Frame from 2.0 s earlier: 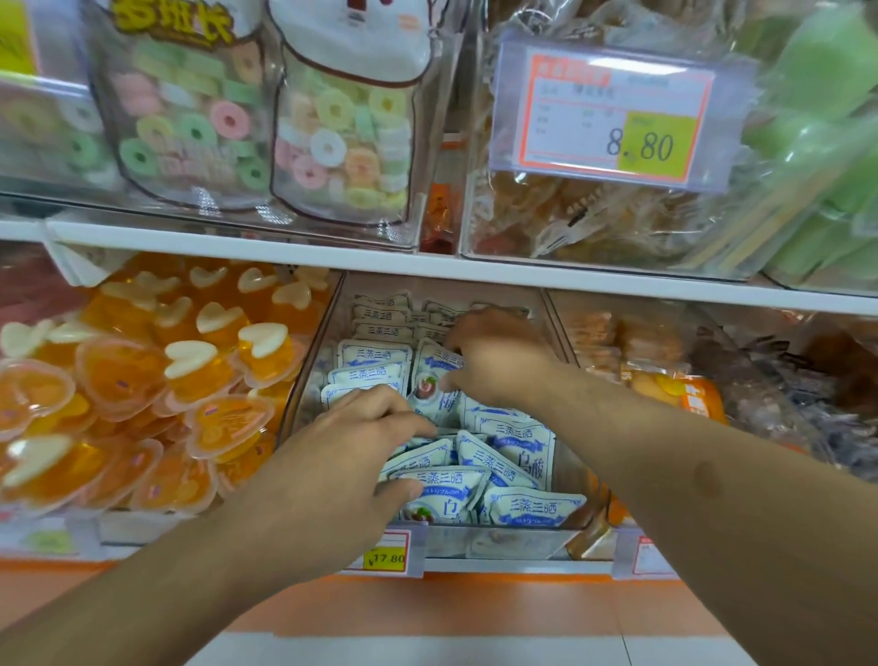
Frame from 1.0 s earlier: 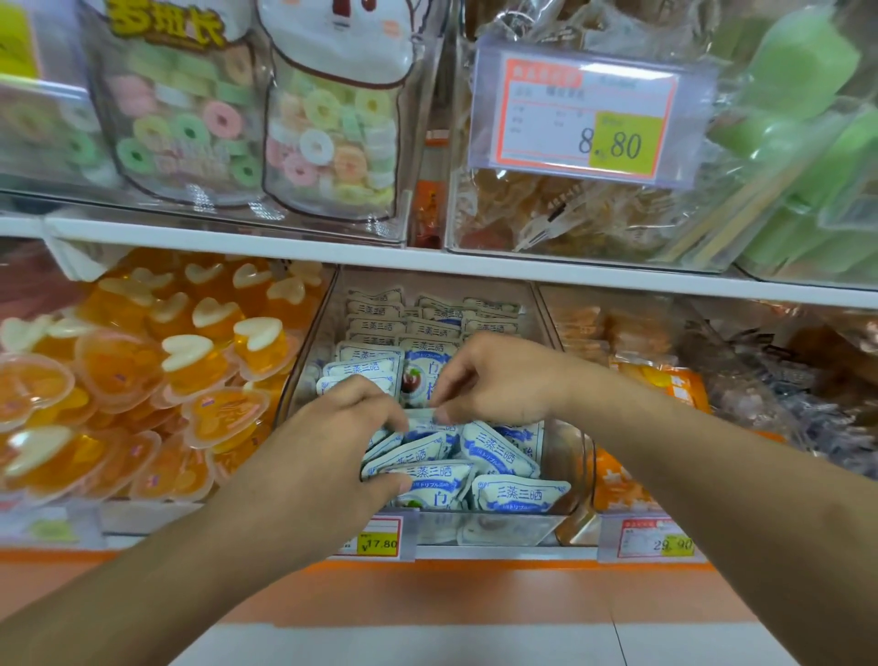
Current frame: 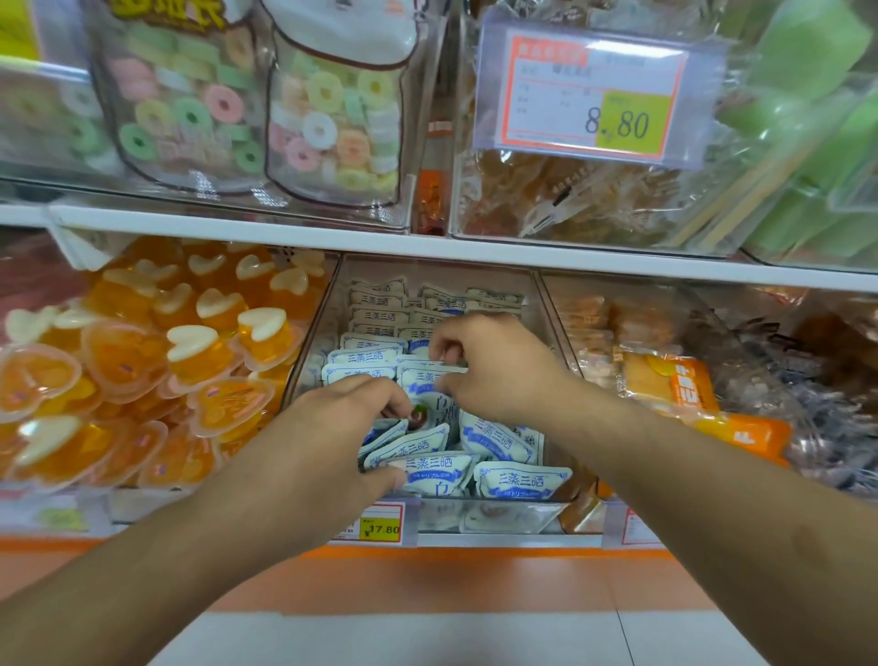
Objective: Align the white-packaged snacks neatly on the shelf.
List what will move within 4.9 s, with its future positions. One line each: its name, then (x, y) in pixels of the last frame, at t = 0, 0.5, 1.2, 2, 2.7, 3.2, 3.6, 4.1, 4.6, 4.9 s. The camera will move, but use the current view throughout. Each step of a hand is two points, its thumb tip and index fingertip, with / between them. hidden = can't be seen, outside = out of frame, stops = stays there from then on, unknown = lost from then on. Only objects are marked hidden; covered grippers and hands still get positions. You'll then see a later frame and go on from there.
white and blue snack packet: (432, 475) (442, 478) (445, 463) stops
white and blue snack packet: (521, 481) (521, 481) (521, 481) (523, 480) (573, 463) stops
white and blue snack packet: (407, 446) (378, 475) (378, 475) (378, 472) (386, 471) stops
white and blue snack packet: (494, 438) (494, 438) (494, 438) (494, 438) (502, 428) (500, 432) (500, 438) (523, 434) (519, 405) (508, 375)
left hand: (417, 470)/(418, 409) (372, 454)/(387, 416) (304, 451)/(358, 431) (394, 447)/(375, 446) (522, 397)/(518, 387) (526, 408)/(512, 383) (529, 421)/(518, 386) (538, 465)/(521, 399) (532, 416)/(522, 364) (534, 404)/(512, 332)
right hand: (439, 377)/(438, 367) (422, 441)/(434, 444) (443, 412)/(470, 409) (525, 464)/(538, 467) (568, 434)/(553, 373) (567, 434)/(555, 380) (566, 434)/(555, 378) stops

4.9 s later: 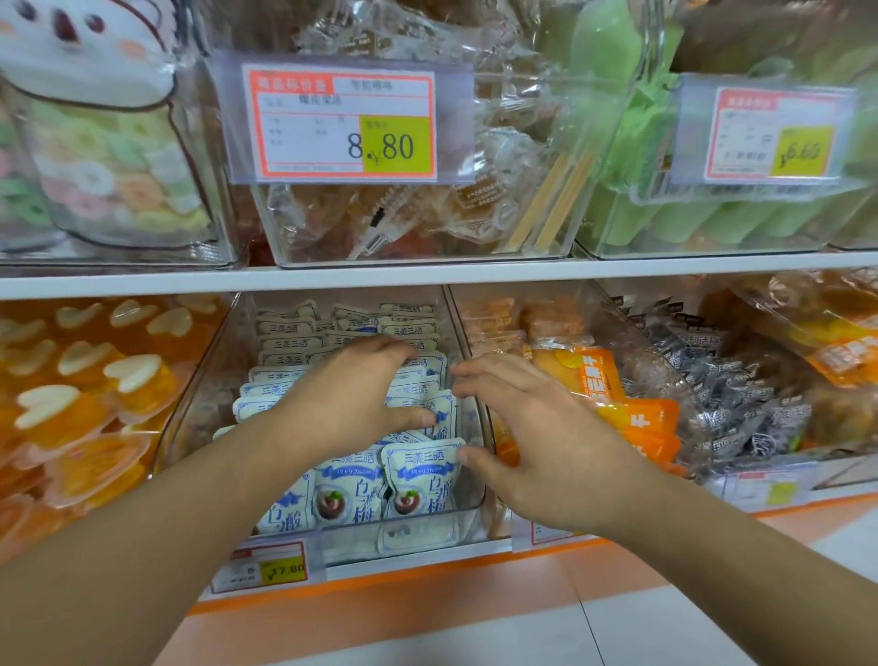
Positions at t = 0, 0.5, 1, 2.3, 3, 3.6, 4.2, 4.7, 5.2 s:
white and blue snack packet: (421, 477) (421, 477) (421, 477) (421, 477) (399, 491) (411, 496) stops
white and blue snack packet: (287, 505) (287, 505) (287, 505) (287, 505) (287, 505) (287, 505) (287, 505) (270, 503) (261, 504)
left hand: (440, 417)/(418, 345) (433, 387)/(420, 366) (435, 374)/(425, 362) (390, 367)/(409, 357) (328, 463)/(338, 458) (338, 454)/(348, 420) (327, 458)/(333, 427) (284, 460)/(297, 423) (263, 467)/(286, 418)
right hand: (458, 448)/(452, 384) (461, 447)/(451, 389) (463, 446)/(451, 392) (464, 445)/(450, 398) (415, 477)/(431, 455) (407, 423)/(410, 418) (408, 425)/(417, 419) (361, 423)/(349, 434) (348, 420)/(348, 422)

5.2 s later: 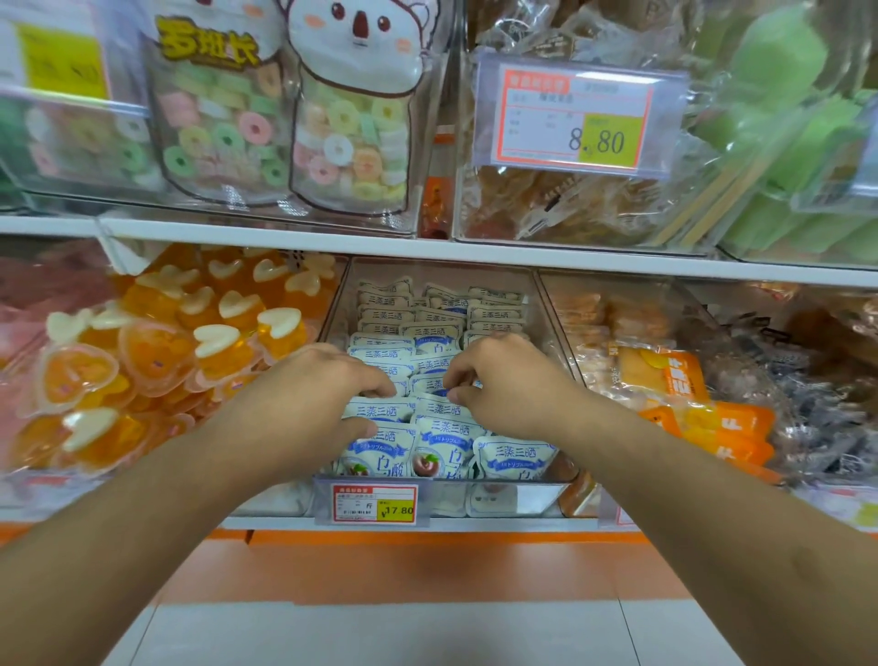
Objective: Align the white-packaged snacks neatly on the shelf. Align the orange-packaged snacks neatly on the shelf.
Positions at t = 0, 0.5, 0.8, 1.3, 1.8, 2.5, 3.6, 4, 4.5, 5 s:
left hand: (381, 419)/(399, 379) (358, 403)/(391, 369) (374, 415)/(397, 375) (377, 405)/(402, 375) (438, 372)/(441, 352) (446, 344)/(454, 327) (451, 352)/(450, 340) (443, 341)/(441, 336) (458, 366)/(461, 352) (441, 426)/(460, 394)
right hand: (449, 389)/(447, 391) (460, 391)/(442, 393) (421, 432)/(425, 391) (423, 429)/(430, 372) (556, 385)/(551, 339) (565, 385)/(561, 346) (564, 386)/(561, 348) (565, 388)/(562, 351) (556, 390)/(562, 348) (548, 450)/(534, 449)

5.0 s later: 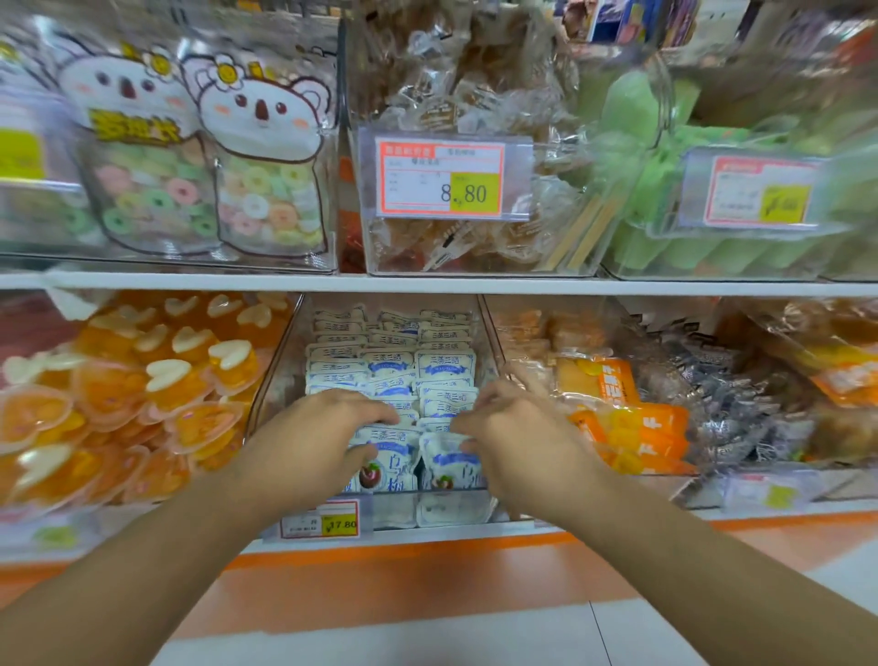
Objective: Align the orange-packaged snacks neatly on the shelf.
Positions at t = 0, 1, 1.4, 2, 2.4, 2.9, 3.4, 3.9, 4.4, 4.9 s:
orange dried fruit packet: (593, 433) (593, 433) (587, 433) (583, 403) (541, 375) (556, 381) (592, 423) (593, 401) (573, 449) (573, 452)
orange dried fruit packet: (649, 420) (649, 420) (642, 421) (672, 387) (684, 388) (649, 400) (658, 389) (637, 390) hidden hidden
left hand: (385, 442)/(404, 410) (592, 447)/(586, 407) (612, 442)/(592, 420) (577, 371)/(579, 371) (518, 347)/(528, 353) (545, 352)/(550, 357) (621, 425)/(604, 385) (598, 411)/(598, 387) (591, 449)/(587, 413) (565, 458)/(568, 449)
right hand: (485, 457)/(471, 457) (605, 442)/(588, 417) (606, 435)/(614, 435) (649, 417)/(670, 408) (700, 398)/(716, 408) (645, 416)/(639, 411) (645, 412)/(659, 396) (621, 413)/(622, 373) (667, 438)/(646, 392) (626, 465)/(616, 421)

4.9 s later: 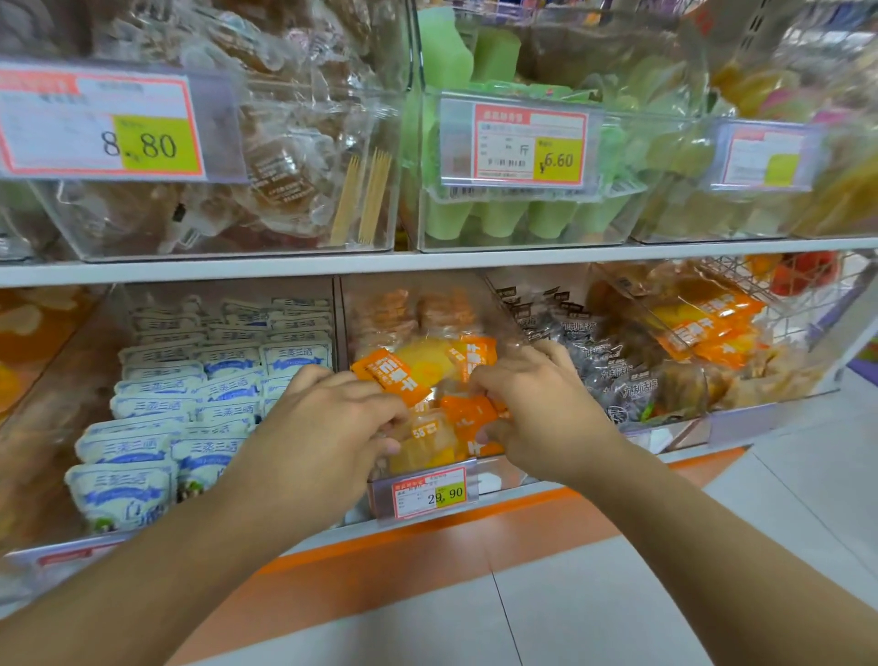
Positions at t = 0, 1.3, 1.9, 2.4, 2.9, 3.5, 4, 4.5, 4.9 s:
orange dried fruit packet: (469, 419) (500, 376) (488, 408) (485, 420) (419, 419) stops
orange dried fruit packet: (401, 371) (401, 371) (401, 371) (401, 371) (404, 357) (424, 352) (474, 338) (415, 389) (415, 392)
left hand: (396, 451)/(402, 440) (459, 371)/(460, 344) (462, 407)/(476, 376) (458, 422)/(450, 411) (425, 426)/(430, 387) (368, 378)/(373, 334) (367, 403)/(386, 373) (349, 375)/(376, 365) (401, 405)/(415, 363)
right hand: (477, 446)/(466, 401) (523, 392)/(535, 381) (506, 420)/(498, 382) (538, 411)/(505, 411) (457, 356)/(447, 330) (472, 349)/(452, 328) (524, 333)/(528, 316) (468, 369)/(455, 362) (461, 375)/(429, 366)

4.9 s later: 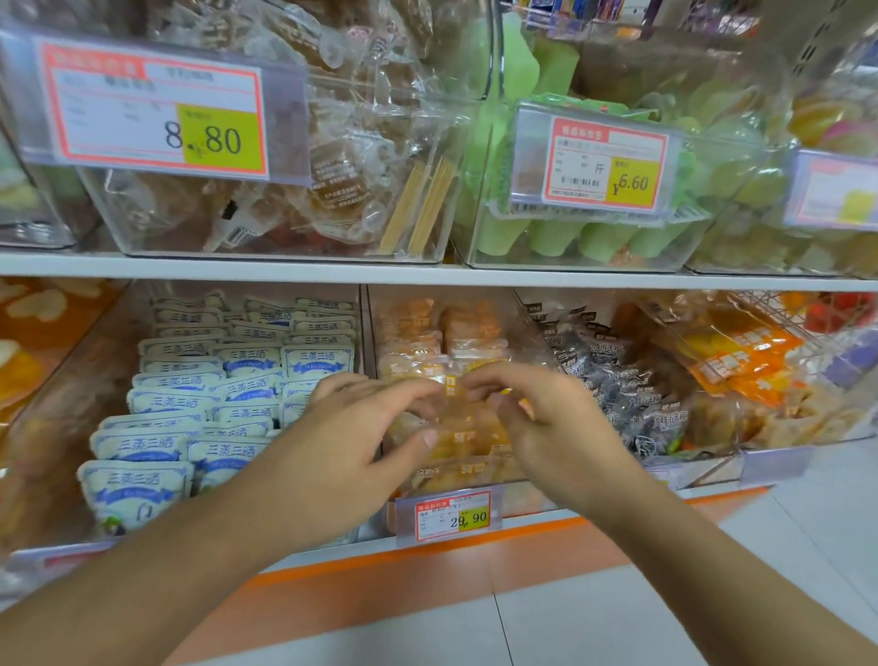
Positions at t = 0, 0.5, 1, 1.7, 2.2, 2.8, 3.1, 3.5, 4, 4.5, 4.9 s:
orange dried fruit packet: (460, 416) (490, 416) (547, 446) stops
orange dried fruit packet: (504, 377) (504, 377) (504, 377) (504, 386) (513, 362) (528, 397) (531, 430) (513, 418) (515, 440) stops
left hand: (435, 425)/(450, 381) (423, 458)/(451, 454) (449, 447)/(438, 448) (483, 381)/(493, 356) (483, 353)/(489, 356) (522, 381)/(535, 358) (535, 435)/(545, 402) (522, 449)/(494, 416) (547, 409)/(511, 391) (476, 382)/(505, 378) (483, 372)/(485, 372)
right hand: (494, 395)/(460, 383) (508, 390)/(500, 396) (532, 418)/(530, 427) (528, 450)/(501, 438) (547, 399)/(565, 357) (555, 410)/(556, 387) (556, 425)/(543, 409) (562, 441)/(555, 440) (518, 475)/(508, 383) (520, 482)/(506, 394) (521, 473)/(506, 391)

